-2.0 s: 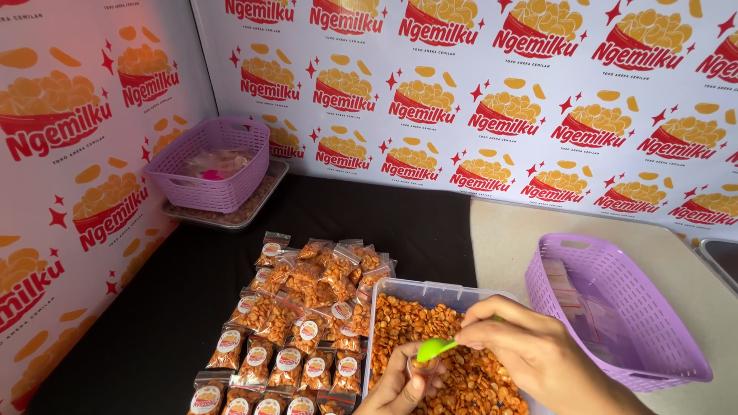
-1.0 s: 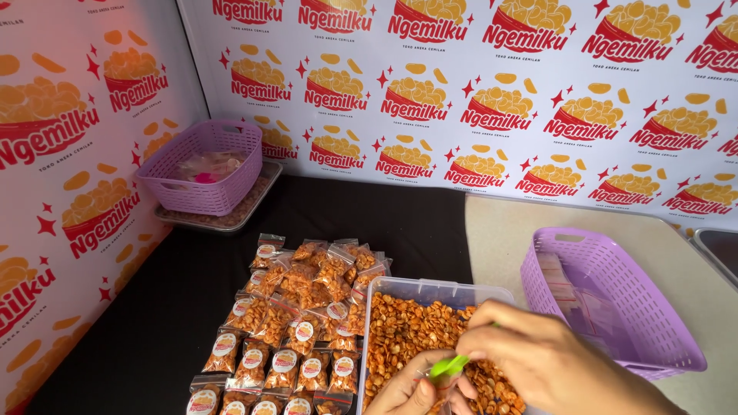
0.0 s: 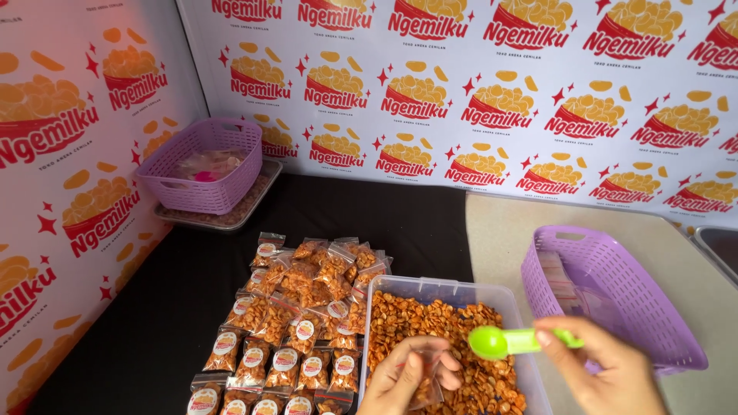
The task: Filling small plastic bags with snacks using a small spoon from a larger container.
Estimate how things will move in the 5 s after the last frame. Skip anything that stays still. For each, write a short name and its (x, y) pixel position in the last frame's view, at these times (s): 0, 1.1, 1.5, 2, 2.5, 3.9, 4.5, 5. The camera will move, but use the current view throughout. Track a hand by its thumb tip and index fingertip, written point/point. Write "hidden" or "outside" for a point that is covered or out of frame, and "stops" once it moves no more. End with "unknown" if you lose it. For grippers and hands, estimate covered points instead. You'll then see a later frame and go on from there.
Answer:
small green plastic spoon: (517, 341) (458, 396) (504, 381) stops
small clear zip bag: (426, 378) (437, 358) (428, 355) (443, 363) (459, 386) (438, 395) (398, 342) (317, 243)
left hand: (416, 356)/(445, 343) (442, 354)/(446, 335) (421, 342)/(440, 333) (437, 356)/(452, 346) (451, 376)/(449, 372) (461, 394)/(448, 397) (373, 310)/(390, 319) (317, 234)/(303, 219)
right hand: (543, 352)/(535, 328) (472, 392)/(471, 378) (530, 395)/(524, 375) (530, 394)/(521, 355) (476, 381)/(471, 373) (471, 399)/(479, 393) (472, 396)/(472, 383) (552, 358)/(554, 338)

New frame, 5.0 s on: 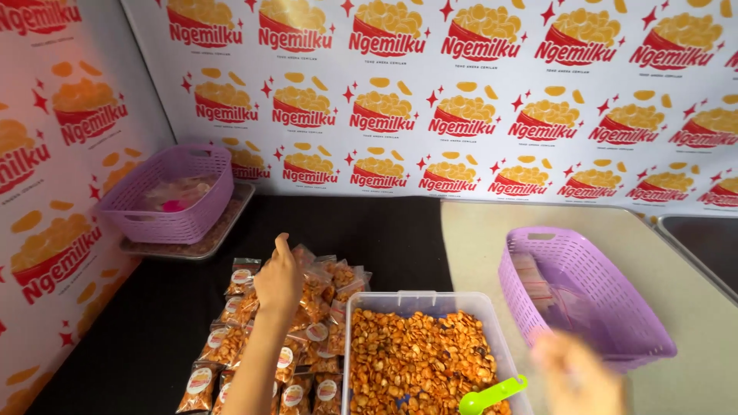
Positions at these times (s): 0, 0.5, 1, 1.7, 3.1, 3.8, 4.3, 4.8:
small green plastic spoon: (494, 394) (494, 394) (494, 394) (494, 394) (494, 394) (474, 354) outside outside
small clear zip bag: hidden hidden (577, 298) (473, 357) (445, 358) (427, 332) (435, 338) (438, 344)
left hand: (298, 254)/(282, 239) (326, 260)/(321, 240) (421, 301)/(423, 291) (466, 365)/(463, 363) (436, 347)/(452, 365) (436, 345)/(430, 316) (449, 358)/(437, 326) (451, 363)/(438, 330)
right hand: (538, 363)/(537, 344) (566, 341)/(557, 342) (583, 296)/(573, 290) (485, 365)/(475, 351) (473, 383)/(469, 355) (487, 364)/(478, 353) (493, 401)/(498, 412) (477, 404)/(478, 412)

